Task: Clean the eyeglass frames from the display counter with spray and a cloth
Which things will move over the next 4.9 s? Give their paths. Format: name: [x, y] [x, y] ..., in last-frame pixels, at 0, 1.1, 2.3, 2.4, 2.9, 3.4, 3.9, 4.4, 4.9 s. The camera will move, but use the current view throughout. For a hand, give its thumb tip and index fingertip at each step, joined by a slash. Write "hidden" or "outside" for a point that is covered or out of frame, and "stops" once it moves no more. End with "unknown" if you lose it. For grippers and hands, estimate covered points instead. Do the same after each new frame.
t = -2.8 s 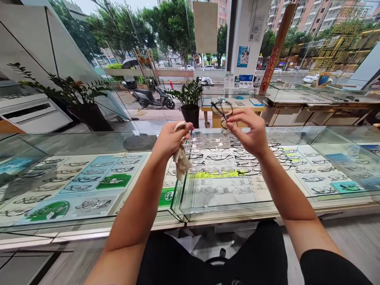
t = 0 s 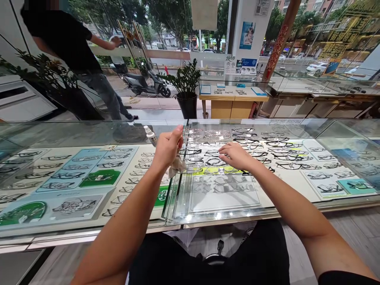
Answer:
thin round-rimmed eyeglasses: [217, 153] [204, 149] [232, 114] [230, 116] [233, 102] [235, 97] [266, 66] [277, 65] [288, 58]
beige cleaning cloth: [177, 165] [190, 186] [179, 88] [179, 90] [205, 113] [212, 116] [209, 116] [200, 121] [119, 158]
left hand: [185, 125]/[179, 148] [210, 147]/[205, 154] [196, 88]/[197, 92] [192, 87]/[194, 88] [208, 115]/[217, 106] [221, 115]/[225, 112] [220, 115]/[220, 115] [225, 118]/[218, 95] [117, 107]/[127, 107]
right hand: [219, 156]/[218, 157] [214, 159]/[205, 147] [244, 113]/[247, 119] [242, 113]/[245, 119] [239, 96]/[242, 104] [241, 86]/[239, 99] [280, 56]/[255, 63] [294, 54]/[283, 59] [312, 46]/[297, 54]

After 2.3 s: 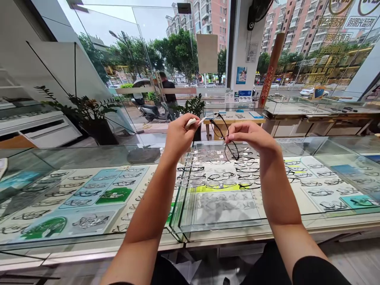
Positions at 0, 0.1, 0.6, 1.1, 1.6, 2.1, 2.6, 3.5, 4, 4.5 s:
thin round-rimmed eyeglasses: [225, 138] [223, 139] [226, 129] [227, 126] [243, 108] [250, 108] [253, 106] [251, 107] [240, 113] [216, 130]
beige cleaning cloth: [190, 124] [190, 125] [206, 138] [211, 140] [209, 140] [203, 143] [145, 171] [175, 154] [195, 153] [187, 151]
small white spray bottle: [164, 156] [164, 156] [164, 156] [164, 156] [164, 156] [164, 156] [164, 156] [163, 130] [188, 116] [191, 127]
left hand: [200, 124]/[201, 125] [198, 123]/[199, 123] [208, 139]/[214, 133] [217, 139]/[219, 137] [216, 139]/[216, 139] [217, 141]/[213, 127] [150, 136]/[155, 136] [168, 126]/[165, 129] [192, 119]/[197, 118] [197, 118]/[200, 135]
right hand: [226, 138]/[230, 141] [225, 138]/[229, 141] [225, 129]/[228, 132] [225, 124]/[226, 130] [244, 109]/[233, 110] [251, 107]/[246, 110] [255, 106]/[249, 110] [256, 106]/[250, 111] [243, 109]/[238, 116] [210, 130]/[213, 132]

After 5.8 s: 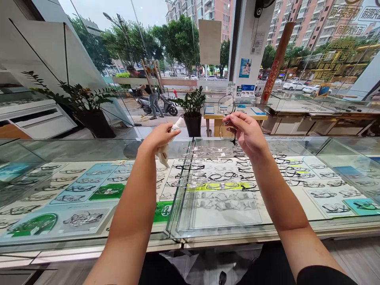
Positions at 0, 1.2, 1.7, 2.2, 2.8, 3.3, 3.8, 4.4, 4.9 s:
beige cleaning cloth: [163, 154] hidden [203, 155] [211, 140] [211, 154] [222, 153] [219, 155] [214, 155] [221, 148]
small white spray bottle: [176, 126] [175, 145] stops
right hand: [229, 115]/[229, 120] [229, 115]/[229, 120] [231, 114]/[230, 120] [229, 116]/[227, 121] [227, 117]/[227, 121] [227, 115]/[226, 120] [229, 114]/[227, 119] [223, 121]/[225, 123] [229, 116]/[230, 118]

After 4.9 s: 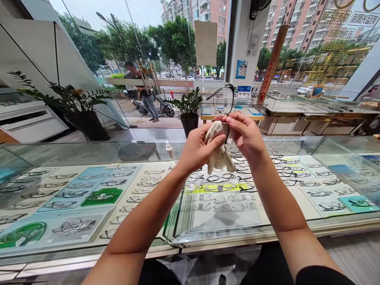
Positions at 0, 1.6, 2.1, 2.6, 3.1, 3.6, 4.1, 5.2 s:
thin round-rimmed eyeglasses: [223, 116] [211, 111] [212, 112] [211, 108] [223, 116] [215, 135] [215, 133] [212, 139]
beige cleaning cloth: [218, 150] [202, 145] [206, 145] [203, 143] [210, 153] [200, 146] [206, 144] [205, 143]
left hand: [231, 137]/[225, 134] [212, 121]/[206, 134] [215, 123]/[207, 134] [217, 125]/[209, 131] [211, 117]/[211, 134] [204, 113]/[203, 128] [214, 124]/[208, 128] [206, 115]/[205, 127]

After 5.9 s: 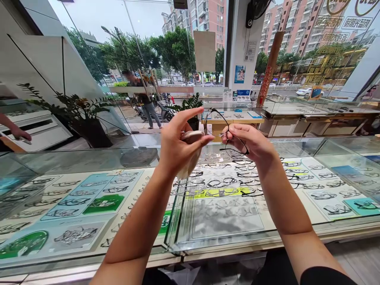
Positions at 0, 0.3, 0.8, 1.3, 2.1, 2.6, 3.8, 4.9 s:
thin round-rimmed eyeglasses: [225, 132] [225, 136] [226, 138] [228, 140] [227, 140] [227, 140] [204, 115] [205, 115]
beige cleaning cloth: [190, 153] [192, 154] [191, 155] [192, 157] [191, 156] [191, 156] [174, 150] [180, 160]
left hand: [216, 139]/[204, 112] [219, 147]/[209, 112] [220, 149]/[209, 117] [222, 152]/[211, 118] [221, 151]/[210, 118] [222, 152]/[210, 118] [197, 132]/[165, 100] [202, 131]/[177, 103]
right hand: [228, 128]/[230, 138] [225, 135]/[227, 143] [225, 134]/[228, 144] [230, 140]/[230, 144] [231, 140]/[232, 141] [231, 140]/[232, 141] [252, 122]/[256, 123] [227, 128]/[238, 113]

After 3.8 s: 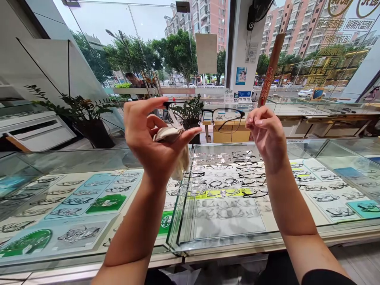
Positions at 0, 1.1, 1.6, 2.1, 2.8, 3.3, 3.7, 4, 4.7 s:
thin round-rimmed eyeglasses: [207, 116] [208, 115] [209, 114] [211, 113] [211, 111] [210, 114] [212, 112] [213, 112] [207, 106]
beige cleaning cloth: [177, 150] [183, 160] [181, 159] [178, 156] [177, 155] [177, 159] [178, 151] [180, 154] [174, 145]
left hand: [200, 132]/[169, 101] [205, 131]/[180, 104] [202, 126]/[182, 106] [197, 124]/[179, 105] [197, 125]/[180, 103] [198, 127]/[181, 106] [199, 126]/[183, 104] [200, 127]/[181, 102] [195, 119]/[178, 98]
right hand: [253, 123]/[258, 124] [229, 129]/[239, 114] [230, 128]/[241, 113] [230, 127]/[241, 111] [232, 127]/[244, 110] [232, 127]/[241, 113] [233, 125]/[244, 109] [236, 126]/[248, 109] [230, 120]/[239, 105]

